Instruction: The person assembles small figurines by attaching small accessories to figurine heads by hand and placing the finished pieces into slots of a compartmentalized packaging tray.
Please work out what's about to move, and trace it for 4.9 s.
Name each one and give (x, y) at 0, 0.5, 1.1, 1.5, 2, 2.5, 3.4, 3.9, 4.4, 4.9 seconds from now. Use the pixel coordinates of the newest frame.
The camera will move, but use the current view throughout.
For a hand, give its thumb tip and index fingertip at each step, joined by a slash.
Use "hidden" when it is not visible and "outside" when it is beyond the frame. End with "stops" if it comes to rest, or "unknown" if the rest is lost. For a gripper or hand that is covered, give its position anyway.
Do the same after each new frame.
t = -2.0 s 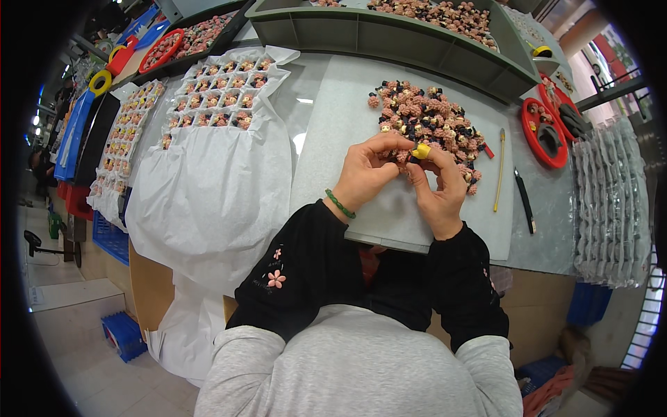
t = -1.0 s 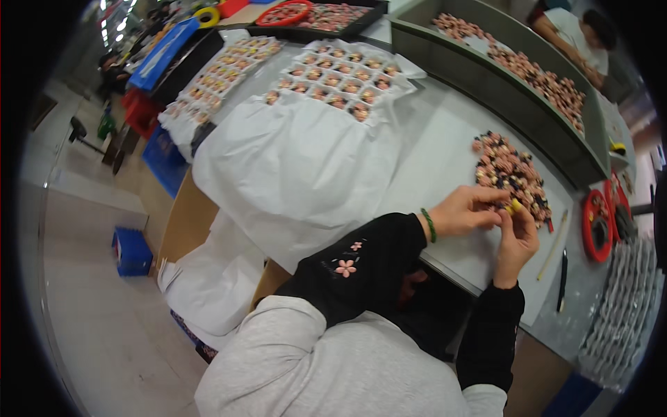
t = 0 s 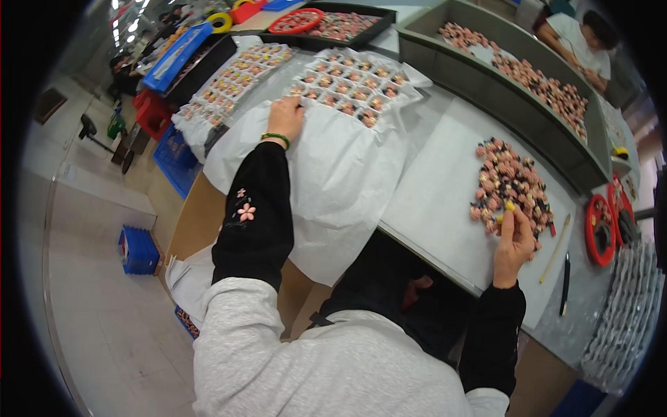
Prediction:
pink-haired figurine: hidden hidden (509, 202) (506, 203) (502, 198) (492, 183) (482, 193) (481, 192) (492, 191) (490, 200)
left hand: (303, 110)/(300, 103) (315, 110)/(293, 93) (493, 201)/(501, 193) (493, 200)/(497, 195) (489, 202)/(499, 187) (477, 173)/(485, 158) (489, 197)/(497, 191) (489, 203)/(497, 186) (490, 201)/(497, 182) (494, 215)/(501, 190)
right hand: (509, 214)/(509, 204) (494, 212)/(504, 201) (508, 211)/(515, 194) (502, 211)/(511, 198) (493, 212)/(513, 203) (486, 213)/(496, 198) (492, 213)/(502, 202) (495, 213)/(509, 199) (502, 210)/(504, 205) (514, 209)/(512, 203)

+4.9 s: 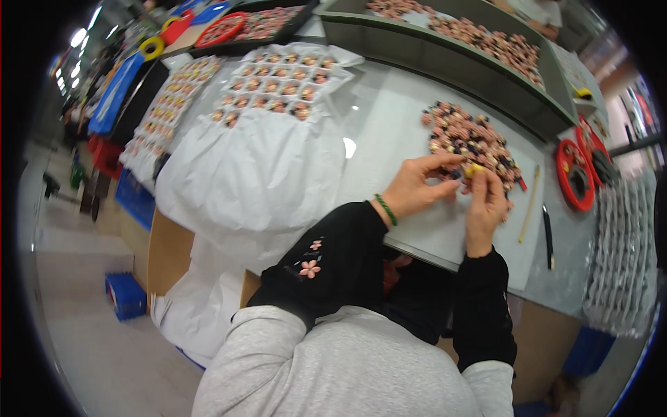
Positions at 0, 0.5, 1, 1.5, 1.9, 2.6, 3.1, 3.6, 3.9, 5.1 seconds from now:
pink-haired figurine: (446, 172) (280, 121) (249, 111) (252, 115) (255, 121) stops
pink-haired figurine: (455, 173) (288, 120) (251, 111) (253, 117) (255, 124) stops
pink-haired figurine: hidden hidden (454, 196) (454, 196) (459, 187) (455, 174) (450, 169) (445, 165) (445, 163) hidden
left hand: (456, 186)/(459, 158) (297, 131)/(287, 93) (259, 121)/(254, 107) (267, 127)/(248, 110) (386, 162)/(392, 144) (451, 174)/(456, 162) (442, 172)/(450, 153) (438, 163)/(448, 147) (438, 164)/(449, 146) (451, 223)/(471, 221)
right hand: (477, 175)/(473, 169) (478, 177)/(473, 167) (478, 178)/(472, 171) (452, 185)/(463, 173) (457, 180)/(463, 163) (456, 184)/(463, 171) (454, 185)/(470, 166) (451, 187)/(469, 168) (451, 186)/(469, 167) (470, 180)/(483, 161)

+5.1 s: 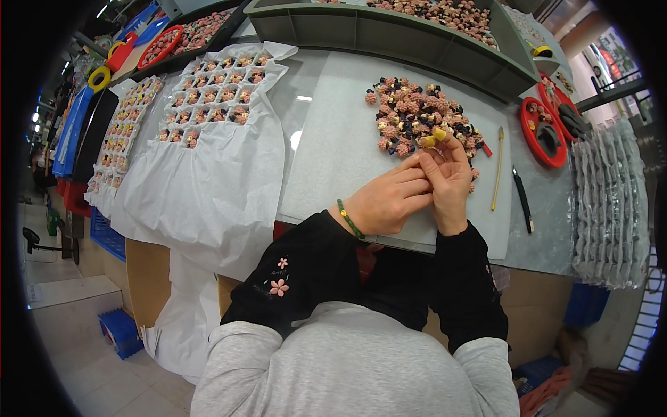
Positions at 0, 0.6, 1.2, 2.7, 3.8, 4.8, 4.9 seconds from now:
pink-haired figurine: hidden hidden (397, 171) (368, 141) stops
left hand: (412, 203)/(433, 198) (412, 203)/(434, 199) (401, 178)/(418, 174) (381, 157)/(380, 121) (386, 155)/(381, 123) stops
right hand: (424, 155)/(437, 133) (428, 156)/(439, 133) (427, 157)/(439, 132) (392, 161)/(405, 136) (391, 167)/(410, 138) stops

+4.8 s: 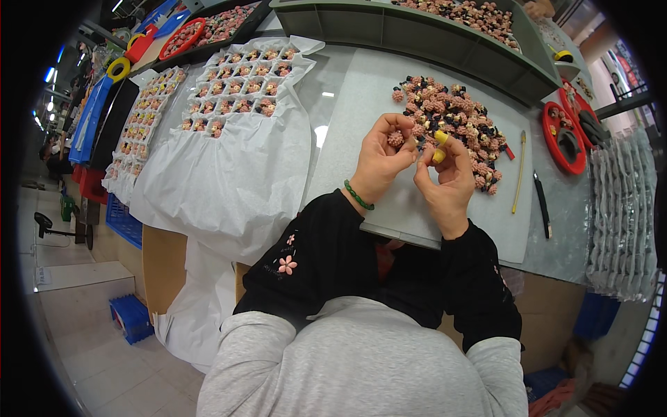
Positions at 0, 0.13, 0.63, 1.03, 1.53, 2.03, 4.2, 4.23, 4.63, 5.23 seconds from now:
right hand: (419, 162)/(439, 135) (419, 163)/(441, 134) (418, 163)/(440, 136) (419, 162)/(440, 135) (420, 164)/(441, 134) (418, 164)/(440, 135) (415, 165)/(436, 141) (415, 165)/(436, 141) (418, 163)/(439, 151) (419, 163)/(444, 158)

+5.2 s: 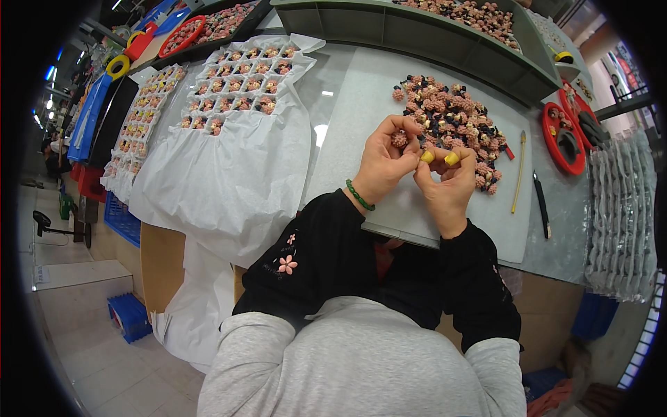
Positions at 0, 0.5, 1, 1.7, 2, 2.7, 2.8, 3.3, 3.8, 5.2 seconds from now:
pink-haired figurine: (399, 140) (396, 137) (398, 141) (401, 146) (399, 141) (412, 150) (415, 155) (320, 145) hidden (232, 129)
pink-haired figurine: hidden hidden hidden (430, 146) (425, 143) (427, 153) (425, 154) (333, 137) hidden (232, 133)
left hand: (418, 156)/(418, 129) (414, 152)/(410, 126) (400, 123)/(405, 118) (423, 144)/(428, 135) (417, 143)/(419, 125) (425, 148)/(432, 132) (422, 151)/(428, 132) (342, 144)/(334, 114) (251, 123)/(232, 110) (266, 309)/(279, 294)
right hand: (419, 162)/(444, 158) (419, 166)/(444, 159) (432, 145)/(448, 133) (428, 152)/(445, 127) (427, 156)/(450, 129) (434, 152)/(457, 129) (435, 153)/(457, 129) (427, 154)/(426, 135) (427, 154)/(424, 143) (290, 278)/(280, 282)

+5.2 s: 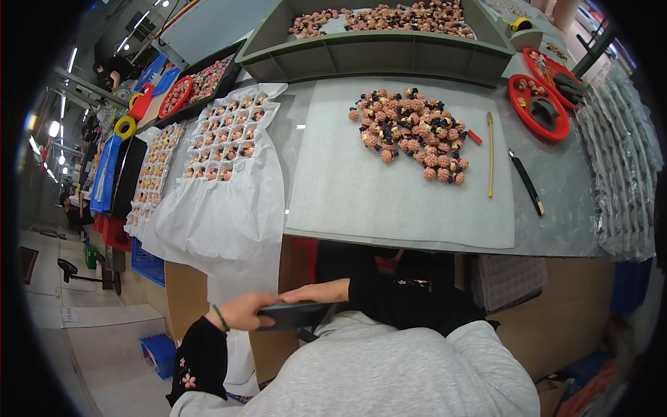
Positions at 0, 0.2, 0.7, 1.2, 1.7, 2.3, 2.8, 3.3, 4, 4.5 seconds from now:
black smartphone: (294, 315) (316, 302) (357, 256) (385, 224) (397, 214) (399, 211) (399, 211) (422, 203) (414, 201) (422, 194)
left hand: (271, 324)/(282, 310) (292, 297)/(296, 277) (326, 319)/(327, 302) (338, 316)/(338, 293) (343, 312)/(344, 289) (342, 312)/(344, 289) unknown
right hand: (289, 294)/(283, 299) (310, 284)/(300, 303) (401, 223)/(384, 220) (404, 229)/(385, 212) (404, 212)/(404, 198) (402, 211)/(405, 190) (406, 203)/(406, 187) (439, 200)/(428, 185) (449, 190)/(428, 182) (433, 192)/(420, 185)

